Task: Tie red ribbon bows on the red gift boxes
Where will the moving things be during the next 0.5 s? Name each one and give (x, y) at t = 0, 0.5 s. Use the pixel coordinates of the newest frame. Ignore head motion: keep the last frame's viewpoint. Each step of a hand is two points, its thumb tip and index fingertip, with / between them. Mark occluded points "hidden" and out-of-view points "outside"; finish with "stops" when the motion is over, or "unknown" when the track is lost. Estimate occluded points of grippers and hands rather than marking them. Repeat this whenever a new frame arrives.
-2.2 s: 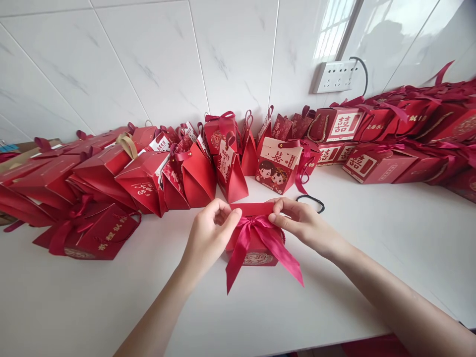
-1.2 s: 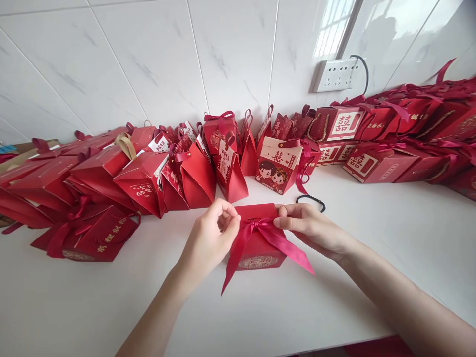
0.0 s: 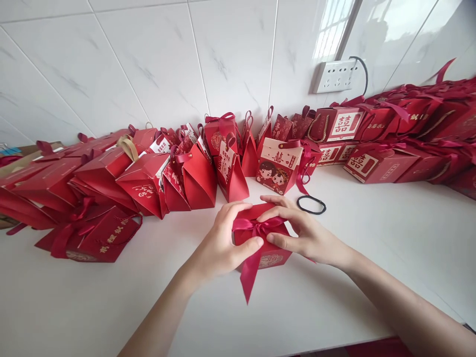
left hand: (259, 236)/(253, 205) (258, 253)/(244, 195)
right hand: (267, 236)/(260, 226) (270, 255)/(262, 194)

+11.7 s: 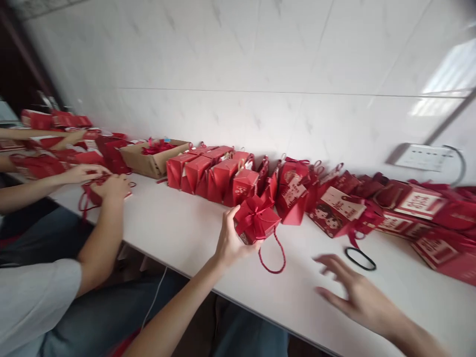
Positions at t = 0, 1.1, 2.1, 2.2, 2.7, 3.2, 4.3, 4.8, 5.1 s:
red gift box with ribbon and rope handle: (255, 220) (300, 231) (300, 237) (304, 238) (304, 236) (308, 235) (307, 242) (306, 243) (309, 246)
left hand: (259, 239)/(239, 208) (278, 201)/(277, 212) (299, 225)/(292, 214) (297, 221)/(292, 214) (279, 208)/(276, 203) (260, 193)/(255, 191) (303, 233)/(308, 227) (302, 230)/(306, 224) (299, 233)/(309, 232)
right hand: (311, 283)/(308, 256) (330, 220)/(323, 220) (321, 225)/(324, 243) (322, 223)/(324, 240) (346, 220)/(352, 234) (402, 225)/(405, 236) (312, 228)/(310, 233) (312, 231)/(309, 234) (315, 228)/(320, 246)

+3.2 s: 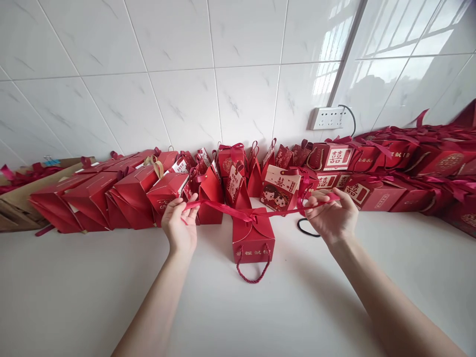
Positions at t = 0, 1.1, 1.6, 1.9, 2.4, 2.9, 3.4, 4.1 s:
red gift box with ribbon and rope handle: (253, 237) (256, 243) stops
left hand: (186, 204)/(181, 203) (249, 234)/(253, 225) (247, 231)/(250, 222) (246, 236)/(256, 229) (252, 228)/(250, 231) (241, 225)/(235, 237) (213, 205)/(207, 218) (196, 198)/(198, 185)
right hand: (332, 188)/(336, 198) (258, 223)/(258, 230) (258, 227)/(256, 232) (257, 225)/(269, 244) (330, 195)/(328, 202) (324, 192)/(325, 196) (330, 191)/(328, 193) (283, 205)/(288, 220)

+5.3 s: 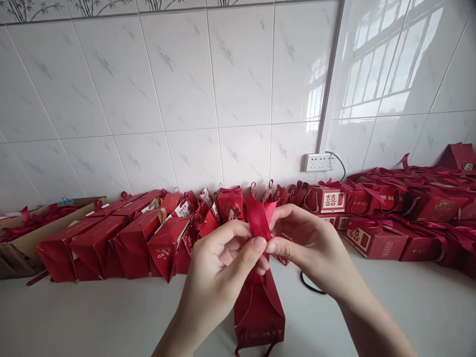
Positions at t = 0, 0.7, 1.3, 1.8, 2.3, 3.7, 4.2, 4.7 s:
red gift box with ribbon and rope handle: (258, 309) (246, 320) (251, 322) (253, 321) (253, 324) (259, 323) (259, 328) (258, 324)
left hand: (265, 241)/(264, 254) (248, 225)/(251, 235) (258, 236)/(261, 242) (256, 243)/(268, 243) (245, 234)/(252, 239) (175, 279)/(178, 278) (253, 306)/(240, 301) (237, 303)/(222, 315)
right hand: (263, 243)/(269, 232) (265, 254)/(261, 271) (264, 242)/(273, 251) (264, 250)/(262, 244) (265, 239)/(256, 248) unknown

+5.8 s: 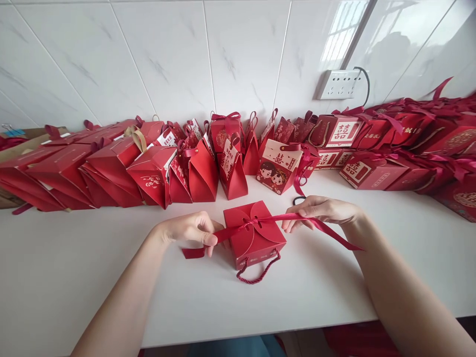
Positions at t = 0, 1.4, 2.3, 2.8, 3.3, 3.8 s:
red gift box with ribbon and rope handle: (254, 236) (255, 238) (255, 240) (252, 242) (254, 252) (257, 256)
left hand: (221, 244)/(205, 259) (233, 239)/(216, 258) (230, 238)/(219, 251) (224, 224)/(218, 229) (243, 223)/(229, 230) (245, 219)/(237, 231)
right hand: (298, 216)/(317, 230) (274, 225)/(290, 235) (275, 228)/(274, 238) (247, 219)/(240, 225) (247, 219)/(238, 228) (245, 224)/(238, 225)

